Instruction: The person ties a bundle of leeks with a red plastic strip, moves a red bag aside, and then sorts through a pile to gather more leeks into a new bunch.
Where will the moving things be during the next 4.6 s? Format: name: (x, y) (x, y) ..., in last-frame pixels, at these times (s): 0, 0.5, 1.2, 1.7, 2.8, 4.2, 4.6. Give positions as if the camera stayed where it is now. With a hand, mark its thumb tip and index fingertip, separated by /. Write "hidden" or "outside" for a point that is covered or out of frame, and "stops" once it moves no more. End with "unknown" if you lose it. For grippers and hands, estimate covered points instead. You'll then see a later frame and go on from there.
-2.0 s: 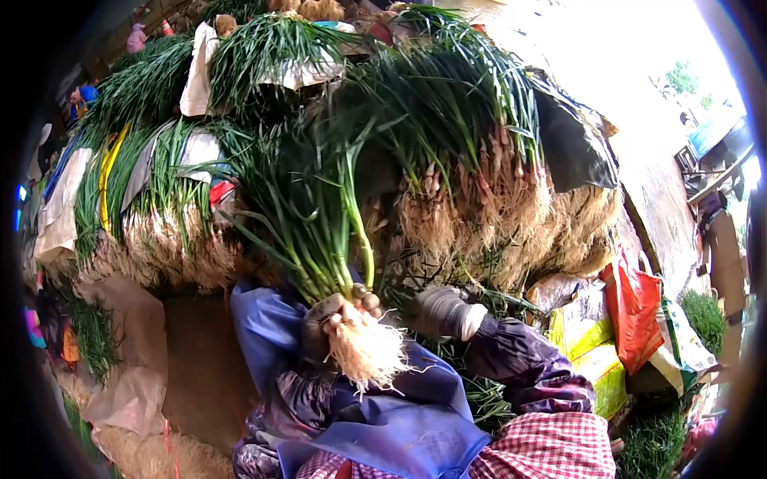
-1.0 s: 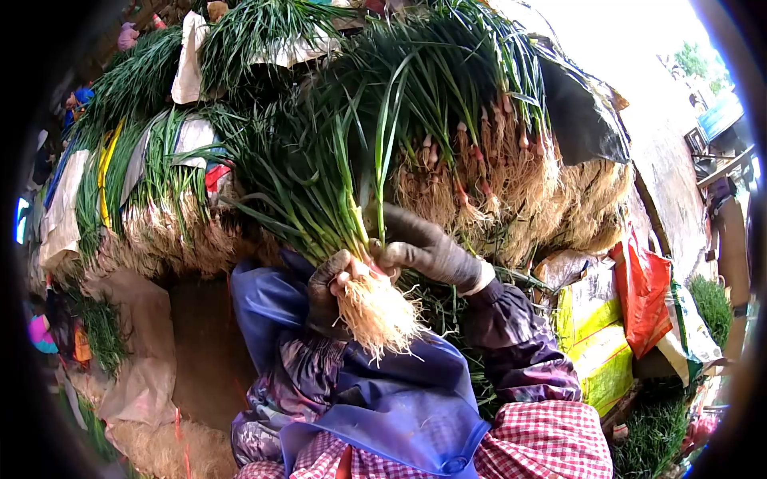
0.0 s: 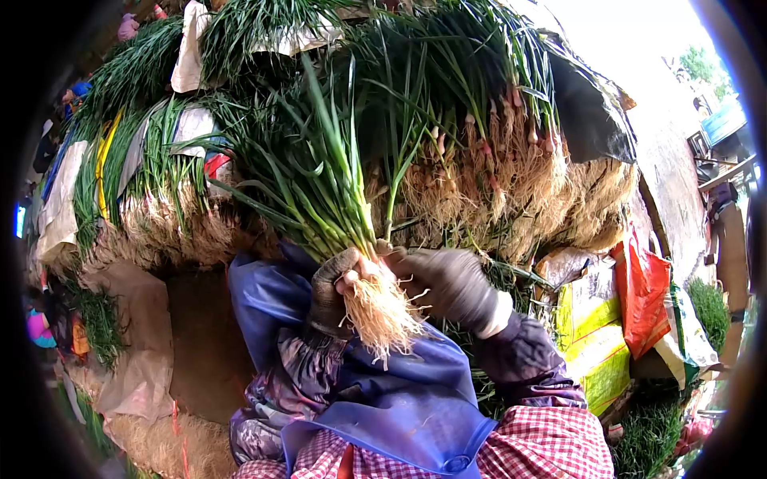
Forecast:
large bunch of leeks: (338, 216) (323, 223) (335, 212) (323, 211) (319, 232) (312, 237) (319, 231)
left hand: (346, 250)/(376, 248) (318, 262)/(362, 249) (348, 244)/(382, 240) (327, 248)/(349, 261) (320, 259)/(351, 249) (313, 272)/(352, 269) (323, 270)/(354, 268)
right hand: (405, 278)/(403, 256) (435, 223)/(437, 217) (430, 213)/(440, 212) (404, 174)/(415, 165) (410, 248)/(419, 243) (411, 264)/(402, 252) (363, 240)/(368, 232)

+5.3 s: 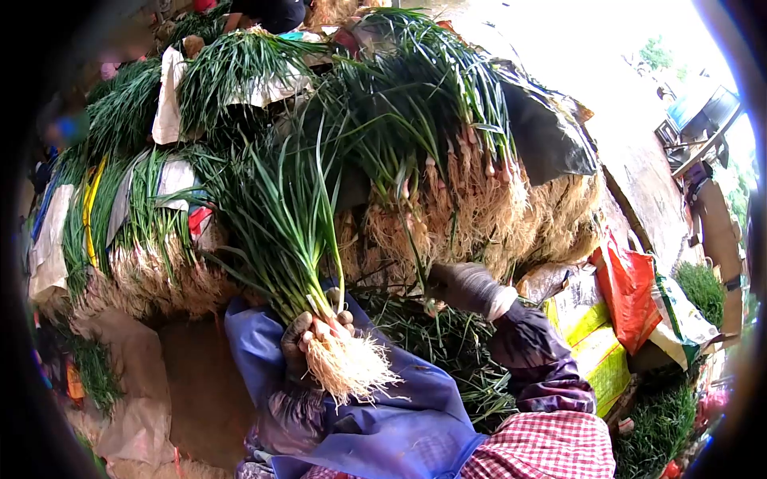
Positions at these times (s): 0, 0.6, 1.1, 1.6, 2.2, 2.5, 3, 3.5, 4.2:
large bunch of leeks: (300, 266) (300, 252) (322, 250) (314, 256) (318, 246) (316, 251) (320, 254) (310, 268) (316, 264)
left hand: (302, 314)/(335, 303) (315, 290)/(347, 281) (332, 278)/(335, 310) (324, 293)/(349, 298) (319, 287)/(339, 298) (320, 288)/(357, 279) (330, 282)/(335, 311) (317, 302)/(355, 294) (319, 302)/(355, 293)
right hand: (434, 289)/(438, 280) (468, 175)/(478, 182) (390, 266)/(379, 244) (360, 249)/(365, 239) (505, 174)/(519, 177) (508, 157)/(509, 161) (390, 294)/(393, 283) (409, 238)/(407, 244) (381, 286)/(391, 285)

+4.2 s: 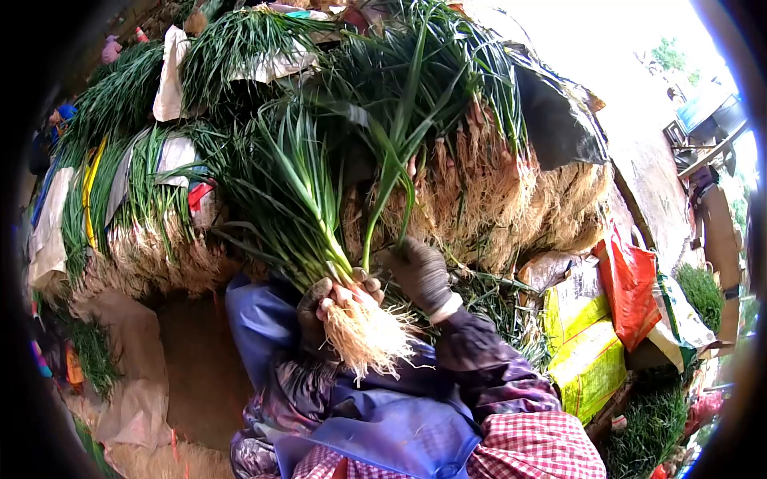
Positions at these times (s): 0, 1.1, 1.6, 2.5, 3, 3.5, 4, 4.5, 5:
large bunch of leeks: (318, 239) (317, 245) (314, 243) (320, 243) (313, 250) (289, 252) (266, 262) (219, 295) (105, 390)
left hand: (319, 280)/(358, 271) (312, 284)/(345, 262) (313, 276)/(341, 287) (315, 278)/(317, 309) (315, 282)/(350, 284) (320, 284)/(329, 300) (281, 290)/(294, 296) (233, 324)/(253, 327) (115, 453)/(98, 385)
right hand: (384, 265)/(395, 264) (407, 290)/(403, 284) (509, 180)/(515, 180) (394, 256)/(389, 256) (396, 285)/(395, 282) (345, 306)/(334, 271) (312, 308)/(313, 285) (250, 362)/(240, 288) (257, 339)/(244, 297)

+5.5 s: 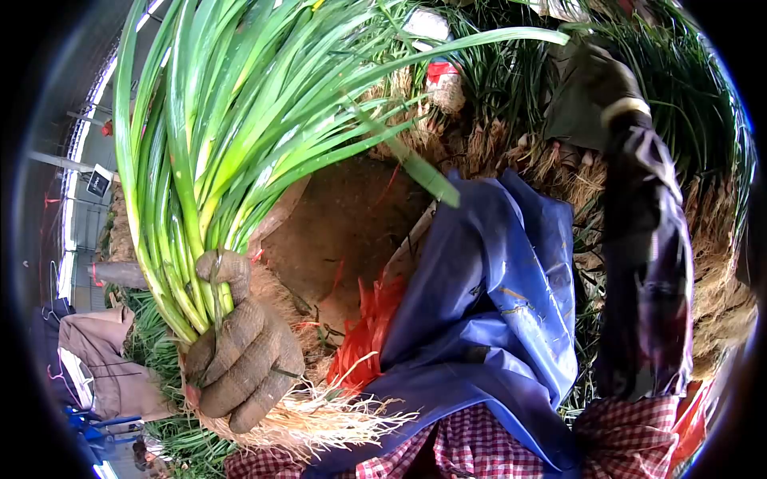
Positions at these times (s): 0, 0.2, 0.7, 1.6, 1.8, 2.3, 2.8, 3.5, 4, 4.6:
large bunch of leeks: (216, 210) (202, 224) (221, 237) (288, 195) (323, 214) (327, 215) (340, 232) (335, 219) stops
left hand: (189, 333)/(230, 237) (188, 341)/(220, 251) (187, 337)/(212, 268) (298, 212)/(309, 204) (346, 238)/(354, 236) (359, 234)/(365, 238) (364, 260)/(360, 270) (369, 258)/(368, 253) (343, 196)/(343, 189) (639, 291)/(646, 278)
right hand: (587, 45)/(591, 50) (601, 64)/(591, 61) (468, 75)/(470, 73) (544, 176)/(541, 168) (548, 175)/(545, 170) (546, 174)/(547, 172) (546, 177)/(546, 171) (562, 198)/(560, 187) (614, 262)/(616, 247) (733, 178)/(737, 189)

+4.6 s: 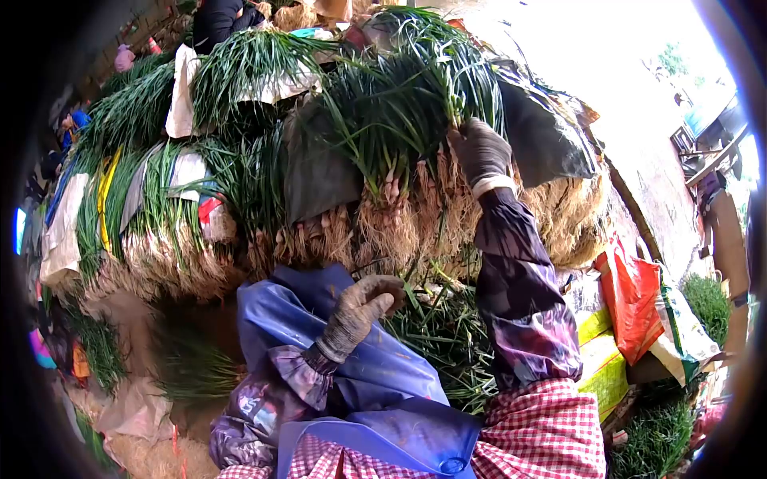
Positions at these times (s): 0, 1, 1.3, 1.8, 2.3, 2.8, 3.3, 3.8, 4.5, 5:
small bunch of leeks: (455, 105) (355, 219) (370, 241) (352, 235) (293, 223) (350, 223) (348, 230) (335, 249) (304, 239) (317, 240)
left hand: (390, 297)/(396, 282) (346, 263)/(359, 273) (352, 277)/(362, 289) (344, 279)/(355, 291) (334, 261)/(349, 252) (375, 269)/(381, 268) (356, 264)/(367, 269) (338, 282)/(352, 294) (347, 242)/(366, 240) (348, 254)/(358, 263)
right hand: (452, 131)/(466, 132) (379, 274)/(387, 272) (370, 284)/(366, 268) (369, 278)/(373, 278) (430, 170)/(447, 173) (381, 271)/(386, 267) (439, 241)/(430, 250) (367, 266)/(366, 258) (413, 168)/(424, 167) (378, 266)/(380, 260)

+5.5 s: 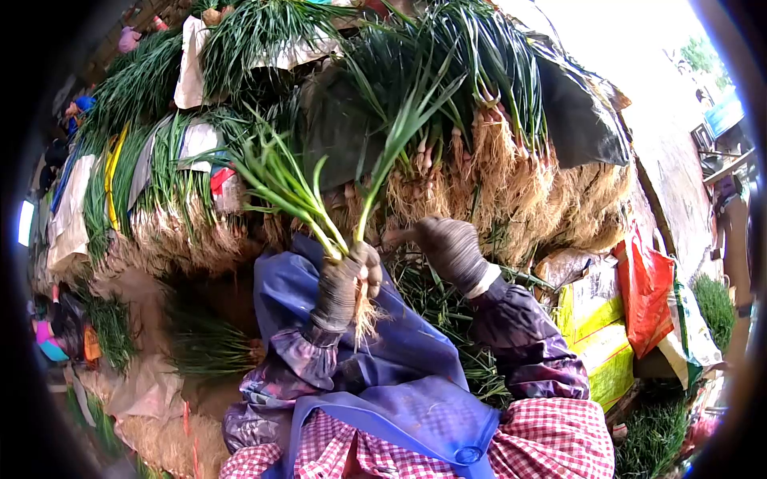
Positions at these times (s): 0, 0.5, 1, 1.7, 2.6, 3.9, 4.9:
small bunch of leeks: (333, 225) (285, 227) (330, 213) (349, 238) (325, 218) (369, 204) (349, 217)
left hand: (366, 244)/(376, 264) (317, 232)/(336, 247) (379, 220)/(395, 214) (386, 258)/(395, 263) (365, 217)/(382, 230) (395, 215)/(404, 230) (353, 239)/(368, 238)
right hand: (406, 237)/(413, 228) (433, 289)/(431, 275) (440, 185)/(450, 194) (410, 213)/(414, 217) (456, 130)/(468, 136) (402, 247)/(407, 240) (422, 223)/(423, 209)

